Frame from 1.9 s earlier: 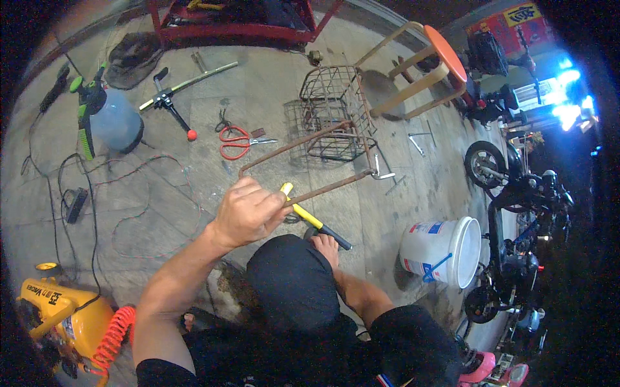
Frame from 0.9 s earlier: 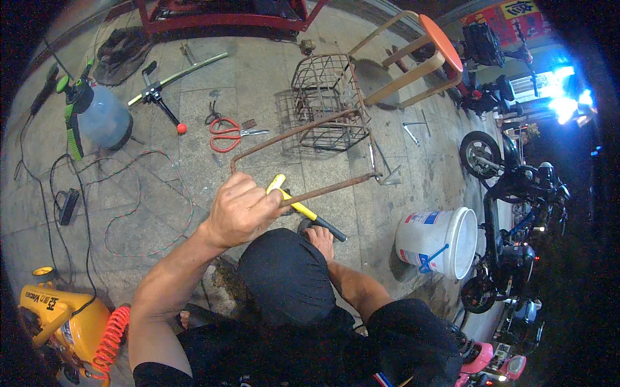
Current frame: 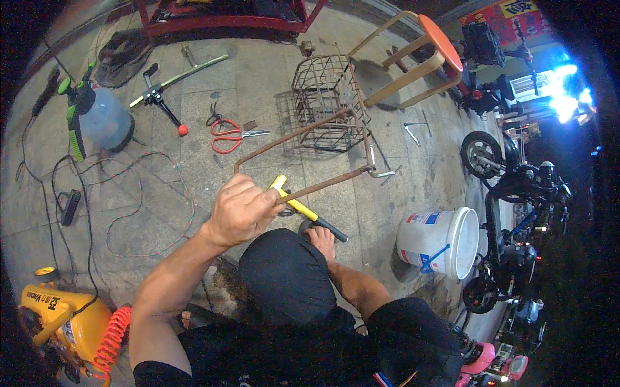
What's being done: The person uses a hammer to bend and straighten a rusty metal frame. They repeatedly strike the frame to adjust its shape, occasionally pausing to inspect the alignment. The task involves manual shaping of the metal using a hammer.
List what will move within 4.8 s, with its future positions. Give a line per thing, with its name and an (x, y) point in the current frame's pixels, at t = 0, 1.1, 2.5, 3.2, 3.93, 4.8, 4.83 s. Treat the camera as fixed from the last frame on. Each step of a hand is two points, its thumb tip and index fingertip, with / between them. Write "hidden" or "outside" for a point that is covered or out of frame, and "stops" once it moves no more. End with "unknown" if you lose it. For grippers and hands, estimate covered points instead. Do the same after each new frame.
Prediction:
rusty U-shaped metal frame: (306, 159) (296, 156) (292, 157) (288, 153) (273, 149) (251, 149) (251, 150)
left hand: (280, 208)/(275, 198) (261, 171)/(269, 186) (242, 163)/(254, 180) (242, 158)/(251, 172) (272, 212)/(243, 146) (244, 195)/(251, 165) (244, 196)/(251, 166)
right hand: (303, 242)/(308, 231) (303, 242)/(308, 231) (304, 242)/(308, 231) (297, 204)/(287, 200) (261, 184)/(257, 185) (310, 221)/(314, 213) (309, 220)/(313, 212)

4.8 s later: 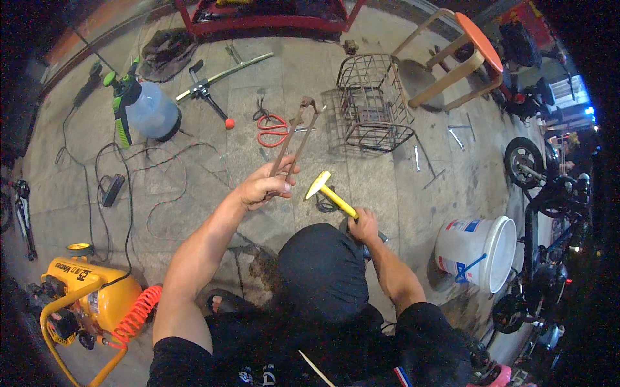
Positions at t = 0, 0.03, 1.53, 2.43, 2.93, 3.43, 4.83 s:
rusty U-shaped metal frame: (295, 143) (296, 144) (324, 149) (381, 135) (370, 141) (370, 140) (376, 139)
yellow hammer with black grip: (340, 203) (340, 203) (344, 211) (364, 207) (371, 206) (375, 205) (481, 162)
left hand: (287, 187)/(295, 159) (287, 187)/(295, 160) (312, 174)/(319, 166) (388, 151)/(365, 156) (377, 163)/(357, 154) (376, 163)/(356, 154) (376, 167)/(364, 157)
right hand: (351, 219)/(356, 211) (350, 218)/(355, 211) (343, 231)/(350, 233) (340, 233)/(343, 236) (345, 234)/(346, 235) (348, 233)/(350, 233) (445, 204)/(450, 182)

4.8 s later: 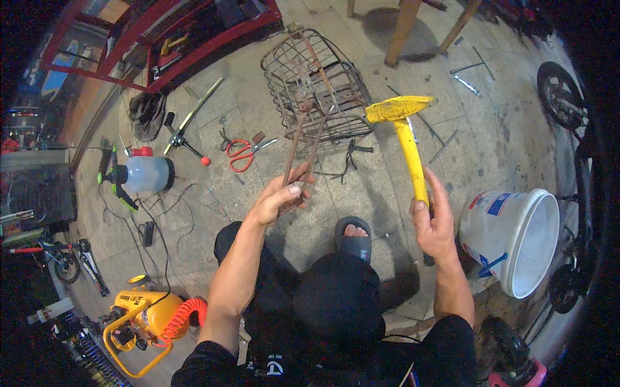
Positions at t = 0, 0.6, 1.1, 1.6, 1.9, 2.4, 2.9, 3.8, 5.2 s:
rusty U-shaped metal frame: (304, 147) (309, 143) (312, 138) (310, 144) (310, 145) (307, 147) (307, 151) (312, 150) (326, 147)
yellow hammer with black grip: (413, 163) (393, 142) (388, 115) (405, 95) (396, 112) (384, 109) (399, 85) (394, 94) (412, 129)
left hand: (297, 188)/(307, 166) (302, 183)/(306, 161) (298, 190)/(305, 161) (295, 192)/(303, 162) (293, 195)/(302, 163) (290, 197)/(301, 163) (291, 200)/(300, 165) (296, 200)/(304, 163) (316, 191)/(321, 160)
right hand: (420, 204)/(426, 171) (412, 187)/(412, 150) (423, 162)/(406, 119) (432, 157)/(418, 111) (429, 161)/(414, 118) (428, 169)/(410, 126) (427, 153)/(419, 103) (432, 155)/(419, 110) (432, 180)/(432, 140)

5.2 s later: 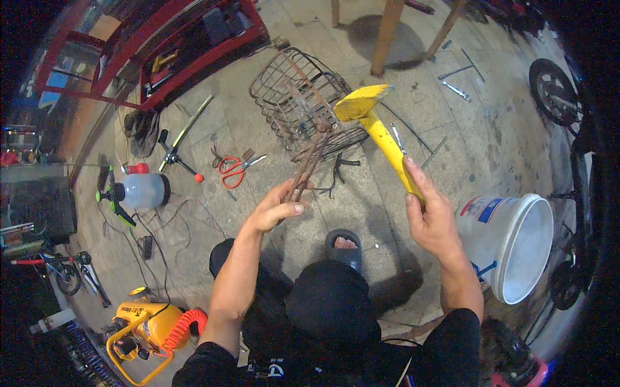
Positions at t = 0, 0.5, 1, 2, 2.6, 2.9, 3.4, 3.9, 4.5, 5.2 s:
rusty U-shaped metal frame: (309, 165) (311, 165) (313, 166) (312, 167) (293, 171) (284, 188) (289, 193) (287, 200) (293, 201) (296, 206)
yellow hammer with black grip: (389, 147) (377, 138) (423, 124) (469, 92) (428, 176) (407, 217) (386, 236) (378, 242) (377, 240) (359, 228)
left hand: (299, 210)/(305, 178) (300, 211)/(309, 177) (300, 213)/(310, 176) (298, 212)/(305, 174) (281, 213)/(305, 180) (255, 225)/(313, 196) (248, 226)/(318, 206) (249, 232)/(313, 213) (255, 232)/(315, 214) (258, 236)/(319, 219)
right hand: (412, 196)/(410, 158) (405, 187)/(393, 147) (415, 181)/(408, 139) (432, 166)/(441, 116) (430, 216)/(440, 183) (407, 241)/(415, 219) (386, 256)/(394, 237) (379, 260)/(387, 242) (379, 261)/(385, 243) (353, 245)/(354, 232)

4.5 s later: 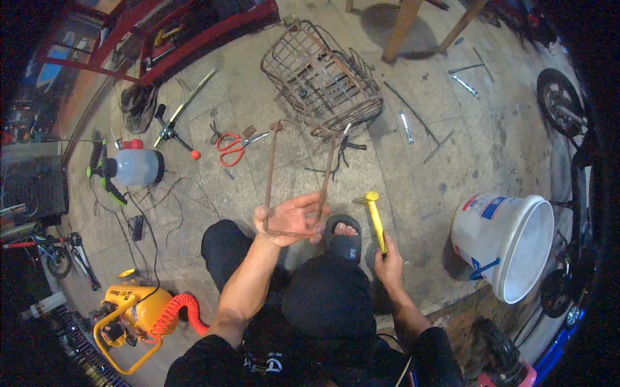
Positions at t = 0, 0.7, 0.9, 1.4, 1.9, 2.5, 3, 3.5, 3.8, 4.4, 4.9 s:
yellow hammer with black grip: (379, 228) (361, 215) (365, 226) stops
left hand: (256, 212)/(321, 195) (258, 216)/(325, 201) (256, 218)/(323, 203) (256, 219)/(326, 209) stops
right hand: (379, 250)/(387, 232) (353, 232)/(356, 219) (328, 236)/(329, 225) (327, 236)/(328, 229) stops

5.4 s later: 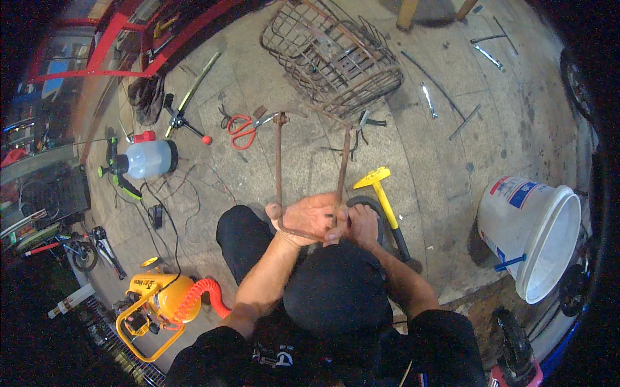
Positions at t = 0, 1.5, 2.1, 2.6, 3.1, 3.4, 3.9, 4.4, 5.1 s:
rusty U-shaped metal frame: (311, 177) (326, 170) (298, 176) (293, 188) (304, 194) (296, 192) (279, 202) (277, 224) (275, 232)
long T-handle socket wrench: (436, 84) (436, 84) (436, 84) (436, 84) (436, 84) (430, 80) (457, 85) (277, 211) (256, 230)
left hand: (264, 209)/(338, 197) (313, 231)/(333, 171) (250, 192)/(315, 152) (272, 190)/(311, 165) (298, 218)/(325, 176) (292, 228)/(302, 183) (283, 231)/(279, 185) (271, 248)/(265, 200) (272, 256)/(262, 209)
right hand: (345, 219)/(347, 212) (345, 215)/(346, 207) (329, 209)/(325, 216) (346, 205)/(342, 201) (458, 118)/(462, 113) (454, 114)/(461, 109) (508, 140)/(504, 125) (477, 148)/(470, 141) (459, 158)/(454, 151)

